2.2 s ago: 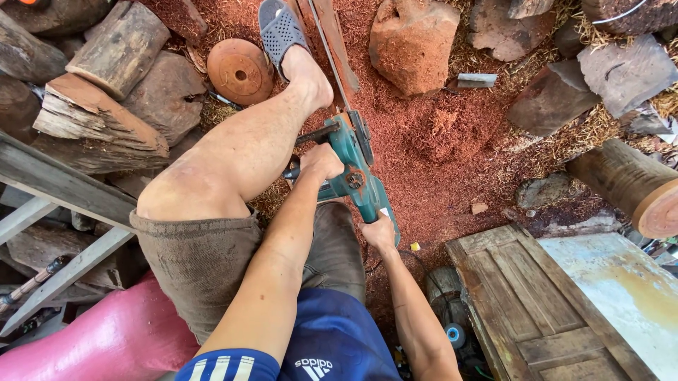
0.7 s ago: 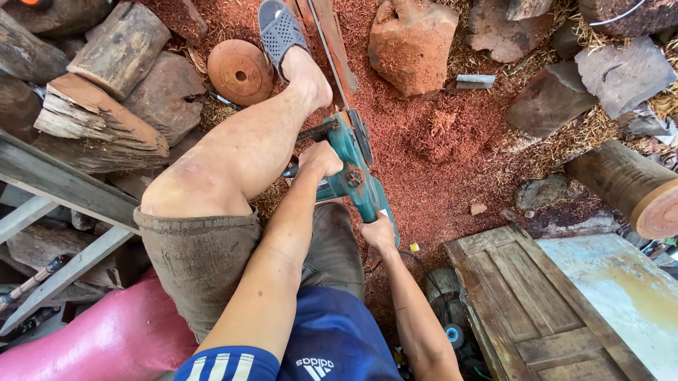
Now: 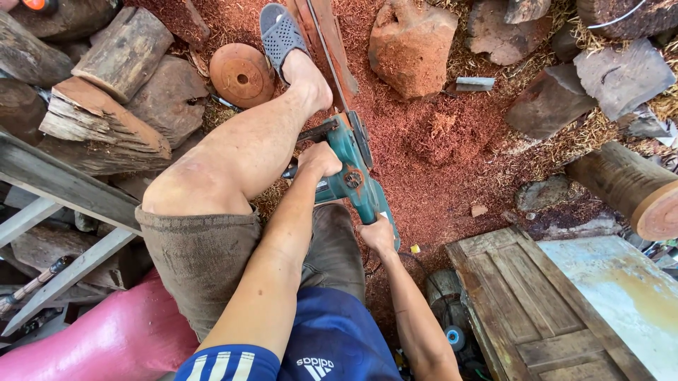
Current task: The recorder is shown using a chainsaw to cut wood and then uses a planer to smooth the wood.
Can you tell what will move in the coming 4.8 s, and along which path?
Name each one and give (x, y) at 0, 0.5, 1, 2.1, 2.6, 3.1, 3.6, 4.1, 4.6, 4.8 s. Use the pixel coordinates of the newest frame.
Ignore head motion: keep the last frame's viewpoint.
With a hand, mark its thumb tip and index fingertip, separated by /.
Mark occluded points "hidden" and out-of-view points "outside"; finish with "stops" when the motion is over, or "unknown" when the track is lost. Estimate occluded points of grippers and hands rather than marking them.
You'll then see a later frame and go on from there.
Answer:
left hand: (330, 166)/(327, 161) (330, 165)/(326, 161) (330, 165)/(326, 160) (327, 166)/(326, 163) (327, 166)/(326, 161) (327, 168)/(329, 164) (328, 169)/(328, 164) (359, 153)/(333, 166) stops

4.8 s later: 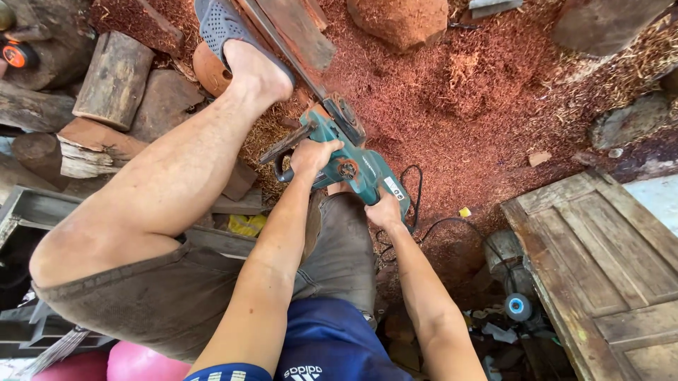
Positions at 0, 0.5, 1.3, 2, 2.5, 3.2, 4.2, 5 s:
left hand: (342, 145)/(320, 153) (344, 144)/(325, 152) (344, 144)/(331, 150) (345, 145)/(334, 151) (344, 143)/(331, 148) (344, 143)/(325, 151) stops

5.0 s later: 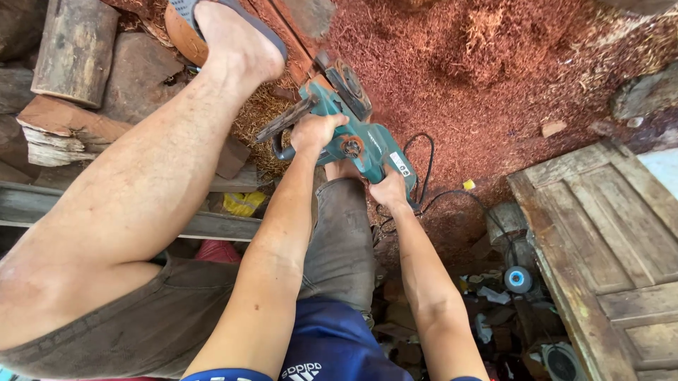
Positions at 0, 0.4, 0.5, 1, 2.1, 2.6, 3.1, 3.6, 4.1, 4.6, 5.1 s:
teal electric chainsaw: (342, 122) (341, 122) (342, 122) (340, 119) (341, 119) (340, 119) (339, 119) (338, 119) (340, 117) (345, 128) (343, 141)
left hand: (345, 120)/(323, 128) (343, 120)/(321, 128) (344, 119)/(322, 128) (343, 114)/(325, 122) (343, 114)/(325, 123) (343, 116)/(323, 122) (344, 116)/(325, 127) (343, 116)/(323, 126) (343, 115)/(325, 121) (344, 128)/(322, 136) (330, 163)/(311, 155)
right hand: (373, 181)/(378, 169) (373, 178)/(376, 162) (372, 178)/(377, 162) (372, 178)/(376, 165) (372, 180)/(376, 166) (371, 177)/(376, 165) (371, 177)/(373, 161) (369, 178)/(372, 160) (366, 179)/(374, 162) (366, 198)/(381, 181) (384, 217)/(400, 196)

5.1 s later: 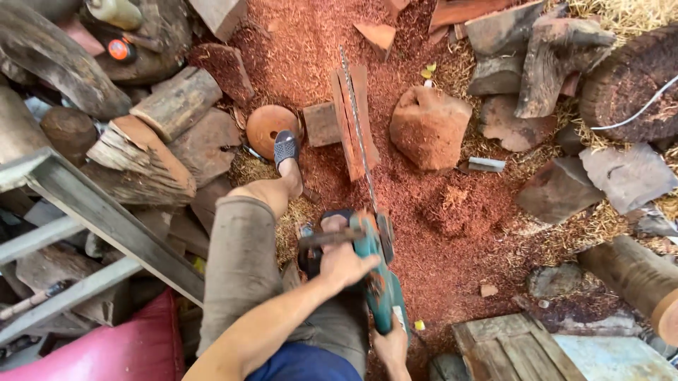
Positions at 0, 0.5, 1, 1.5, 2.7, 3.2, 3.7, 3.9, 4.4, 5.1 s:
teal electric chainsaw: (372, 249) (336, 190) (267, 82) (282, 121) (354, 255) (357, 243) (360, 243) (358, 240) (359, 241) (364, 243)
left hand: (376, 259)/(353, 249) (333, 194)/(320, 180) (260, 57)/(250, 52) (275, 106)/(265, 109) (359, 264)/(334, 254) (363, 244)/(338, 241) (365, 240)/(341, 237) (365, 238)/(341, 236) (366, 237)/(342, 236) (354, 253)/(347, 244)
right hand: (373, 323)/(389, 309) (344, 269)/(363, 258) (283, 150)/(301, 138) (298, 193)/(314, 175) (354, 333)/(370, 320) (358, 306)/(370, 294) (358, 301)/(367, 292) (360, 301)/(367, 292) (359, 300)/(366, 292) (362, 307)/(367, 300)

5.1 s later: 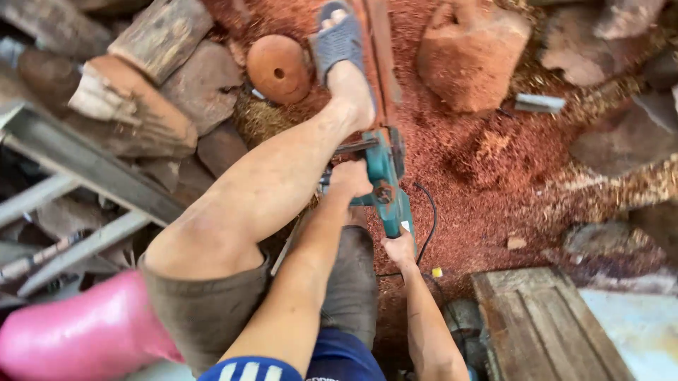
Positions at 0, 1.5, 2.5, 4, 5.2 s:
left hand: (369, 185)/(361, 174) (363, 180)/(362, 176) (362, 180)/(362, 177) (383, 170)/(364, 167) (382, 171)/(361, 168)
right hand: (383, 241)/(388, 234) (387, 244)/(392, 241) (384, 245)/(389, 243) (375, 235)/(378, 222) (376, 231)/(376, 218)

